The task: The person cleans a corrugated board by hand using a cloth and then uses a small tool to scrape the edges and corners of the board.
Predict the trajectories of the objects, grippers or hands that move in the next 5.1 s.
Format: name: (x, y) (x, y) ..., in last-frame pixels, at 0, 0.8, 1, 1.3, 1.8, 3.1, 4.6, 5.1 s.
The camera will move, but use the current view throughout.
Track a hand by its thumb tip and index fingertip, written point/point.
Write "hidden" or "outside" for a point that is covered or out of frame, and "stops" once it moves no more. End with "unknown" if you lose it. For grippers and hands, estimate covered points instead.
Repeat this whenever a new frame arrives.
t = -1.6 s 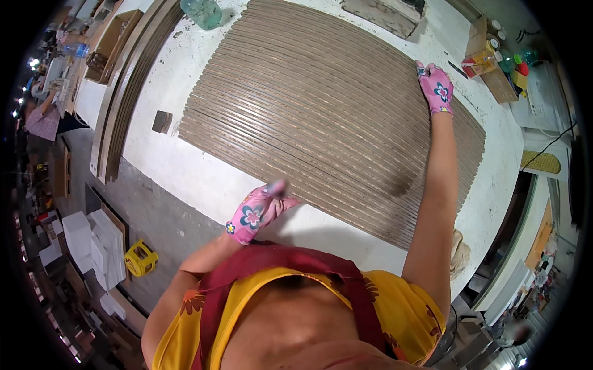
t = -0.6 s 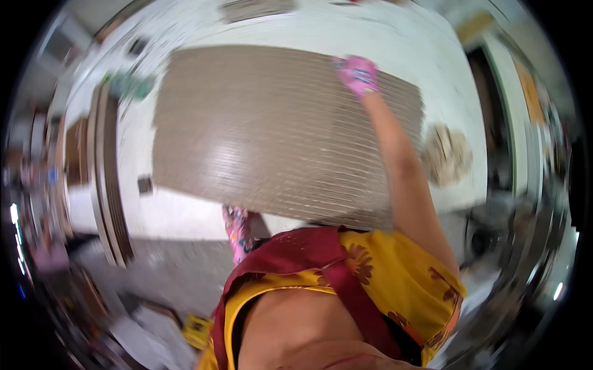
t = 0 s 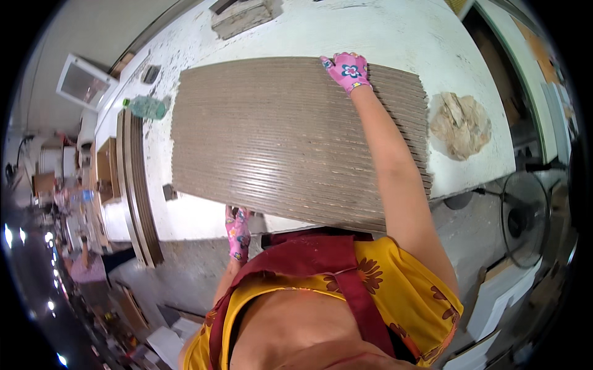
bunch of grey-brown wooden slats: (292, 137) (300, 158) (308, 160) (330, 151) (371, 144) (309, 141) (280, 115) (284, 118)
left hand: (240, 208)/(229, 199) (225, 217)/(207, 193) (222, 204)/(209, 175) (231, 164)/(223, 128) (277, 123)/(266, 98) (184, 164)/(194, 152) (214, 231)/(182, 222) (217, 221)/(210, 220)
right hand: (322, 58)/(337, 66) (376, 127)/(387, 135) (396, 138)/(407, 144) (431, 175)/(438, 182) (438, 215)/(448, 211) (322, 249)/(330, 248) (273, 77)/(270, 67) (258, 30)/(271, 28)

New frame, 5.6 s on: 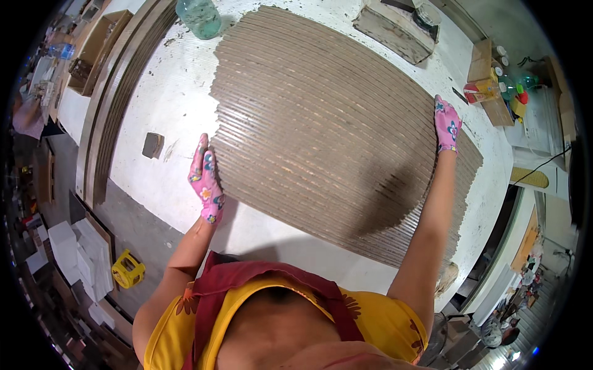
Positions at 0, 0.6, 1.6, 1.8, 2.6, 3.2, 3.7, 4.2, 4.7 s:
bunch of grey-brown wooden slats: (341, 134) (346, 143) (339, 141) (333, 134) (332, 139) (332, 138) (329, 141) (334, 135) (341, 139)
left hand: (210, 151)/(205, 137) (164, 60)/(185, 48) (194, 47)/(200, 42) (211, 34)/(222, 28) (226, 5)/(252, 7) (225, 2)/(256, 6) (190, 37)/(219, 35) (178, 97)/(204, 91) (162, 118)/(197, 98)
right hand: (439, 99)/(440, 99) (475, 225)/(480, 219) (456, 245)/(454, 235) (476, 222)/(469, 211) (488, 179)/(481, 170) (492, 174)/(484, 169) (486, 218)/(476, 206) (464, 240)/(452, 242) (442, 264)/(447, 254)

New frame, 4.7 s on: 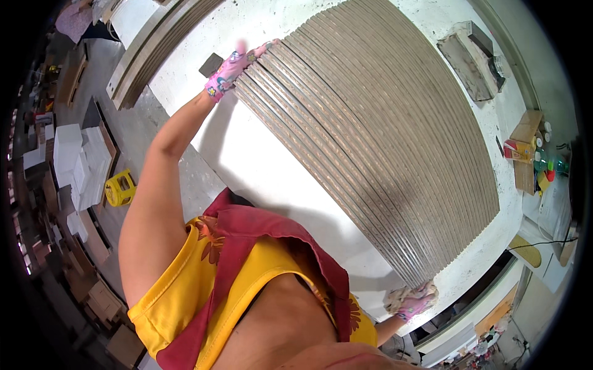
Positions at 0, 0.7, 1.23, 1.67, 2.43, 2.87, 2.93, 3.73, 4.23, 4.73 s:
bunch of grey-brown wooden slats: (385, 134) (396, 141) (394, 136) (400, 134) (404, 128) (402, 130) (405, 131) (407, 131) (403, 126) (392, 126)
left hand: (239, 43)/(274, 42) (270, 79)/(286, 42) (268, 108)/(298, 78) (265, 114)/(302, 81) (391, 74)/(407, 55) (408, 59)/(419, 40) (410, 58)/(421, 40) (405, 75)/(421, 55) (285, 33)/(289, 19) (277, 51)/(282, 34)
right hand: (428, 287)/(435, 280) (410, 287)/(428, 287) (389, 257)/(411, 246) (394, 256)/(414, 245) (456, 167)/(474, 160) (470, 153)/(484, 146) (474, 152)/(486, 147) (447, 158)/(465, 147) (443, 269)/(452, 265) (438, 266)/(447, 261)

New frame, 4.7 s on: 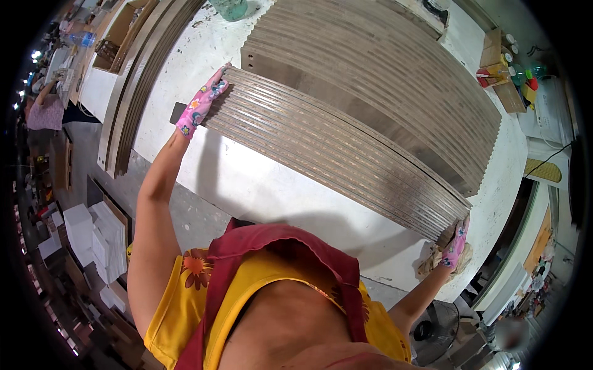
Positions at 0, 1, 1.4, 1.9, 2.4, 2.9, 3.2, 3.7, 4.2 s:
left hand: (229, 81)/(229, 64) (205, 72)/(226, 75) (228, 23)/(248, 27) (242, 11)/(259, 22) (254, 4)/(267, 10) outside outside (247, 14)/(253, 12) (170, 127)/(164, 119)
right hand: (459, 224)/(467, 215) (453, 238)/(463, 227) (482, 199)/(488, 188) (488, 188)/(484, 185) (496, 168)/(493, 168) (504, 138)/(499, 139) (502, 140)/(501, 141) (462, 96)/(479, 83) (380, 104)/(387, 79)

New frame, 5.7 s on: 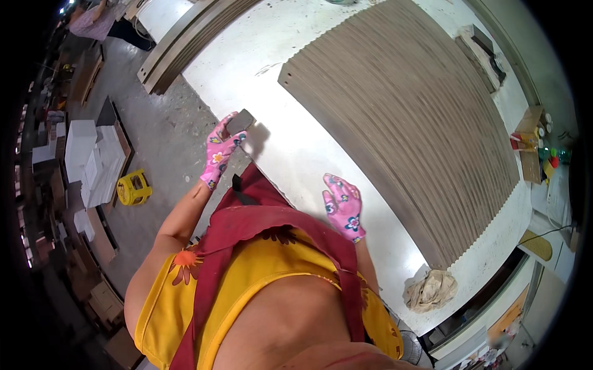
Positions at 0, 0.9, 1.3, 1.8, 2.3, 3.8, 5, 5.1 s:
small grey square pad: (240, 122) (187, 54) (180, 47) (170, 52) (149, 64) (181, 12) stops
left hand: (244, 133)/(235, 114) (185, 62)/(184, 47) (180, 52)/(175, 42) (173, 54)/(168, 47) (150, 69)/(143, 61) (174, 19)/(178, 8) stops
right hand: (327, 192)/(326, 178) outside outside outside outside outside outside outside

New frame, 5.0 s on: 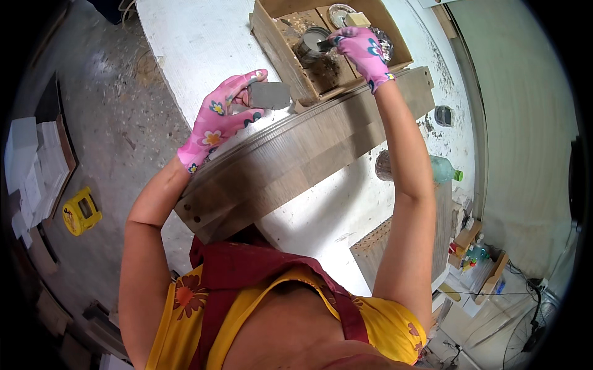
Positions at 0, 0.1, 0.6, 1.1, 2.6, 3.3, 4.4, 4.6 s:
small grey square pad: (270, 95) (273, 92) (296, 44) (300, 38) (300, 39) (314, 51) (310, 56) (311, 58)
small metal putty knife: (326, 43) (333, 44) (330, 45) (337, 43) (347, 72) (344, 59) (343, 74) (314, 79)
left hand: (262, 114)/(264, 73) (267, 112)/(264, 71) (294, 60)/(284, 29) (296, 55)/(284, 25) (295, 53)/(285, 28) (294, 66)/(290, 36) (295, 69)/(293, 39) (296, 73)/(290, 42)
right hand: (337, 40)/(333, 38) (344, 40)/(338, 39) (348, 54)/(348, 54) (355, 63)/(352, 59) (353, 92)/(355, 79) (357, 76)/(354, 71) (355, 92)/(357, 84) (339, 97)/(337, 89)

